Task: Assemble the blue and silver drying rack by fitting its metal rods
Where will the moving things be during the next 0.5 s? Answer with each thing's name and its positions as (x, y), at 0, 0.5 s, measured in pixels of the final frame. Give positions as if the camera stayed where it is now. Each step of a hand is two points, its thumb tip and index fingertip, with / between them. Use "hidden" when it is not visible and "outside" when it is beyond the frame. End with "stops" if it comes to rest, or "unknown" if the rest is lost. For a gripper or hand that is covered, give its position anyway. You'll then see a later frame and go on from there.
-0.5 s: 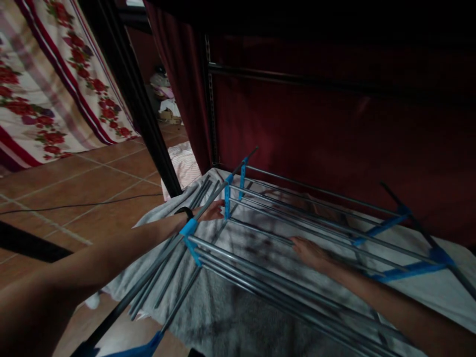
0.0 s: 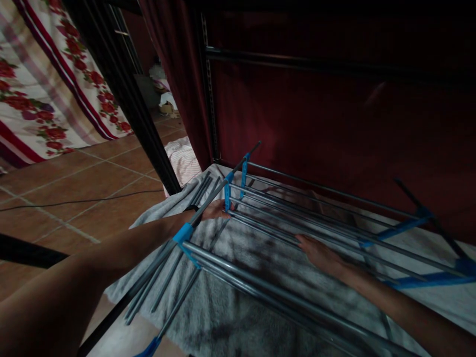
right hand: (300, 245)/(294, 247) (288, 241)/(281, 234)

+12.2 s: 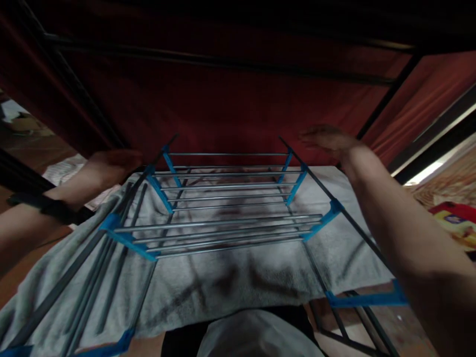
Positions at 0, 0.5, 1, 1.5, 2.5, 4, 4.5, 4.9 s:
blue and silver drying rack: (229, 210) (229, 210) (229, 210) (231, 213) (239, 210) stops
silver metal rod: (223, 222) (223, 222) (223, 222) (223, 222) (231, 225) (233, 225) stops
right hand: (299, 136)/(297, 134) (289, 220)/(283, 216) (277, 257)/(273, 250) (311, 248)/(309, 246) (322, 218)/(323, 210) (329, 208)/(321, 209) (324, 212)/(321, 211) (324, 212)/(321, 212)

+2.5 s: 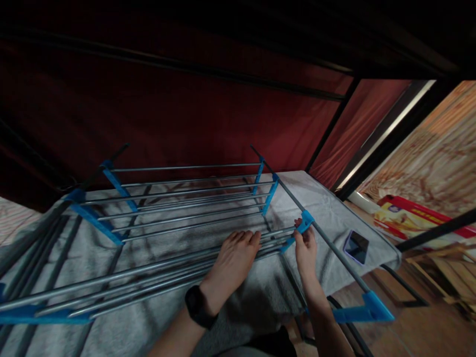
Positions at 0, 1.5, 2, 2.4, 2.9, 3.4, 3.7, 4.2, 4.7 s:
left hand: (255, 246)/(260, 238) (262, 239)/(274, 231) (269, 238)/(275, 236) (284, 236)/(289, 231) (293, 232)/(295, 228) (294, 230)/(295, 226) (295, 229)/(296, 230) stops
right hand: (296, 231)/(297, 222) (302, 222)/(295, 222) (298, 226)/(295, 223) (298, 225)/(296, 224) (300, 225)/(295, 225) (299, 227)/(296, 227) stops

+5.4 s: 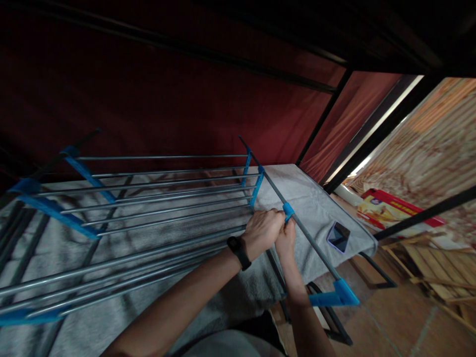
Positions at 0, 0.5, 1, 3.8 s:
blue and silver drying rack: (188, 223) (189, 222) (191, 222) (175, 221)
silver metal rod: (184, 243) (184, 242) (186, 243) (164, 256)
left hand: (281, 221)/(280, 226) (279, 220)/(279, 225) (280, 223)/(281, 224) (124, 266)/(95, 278)

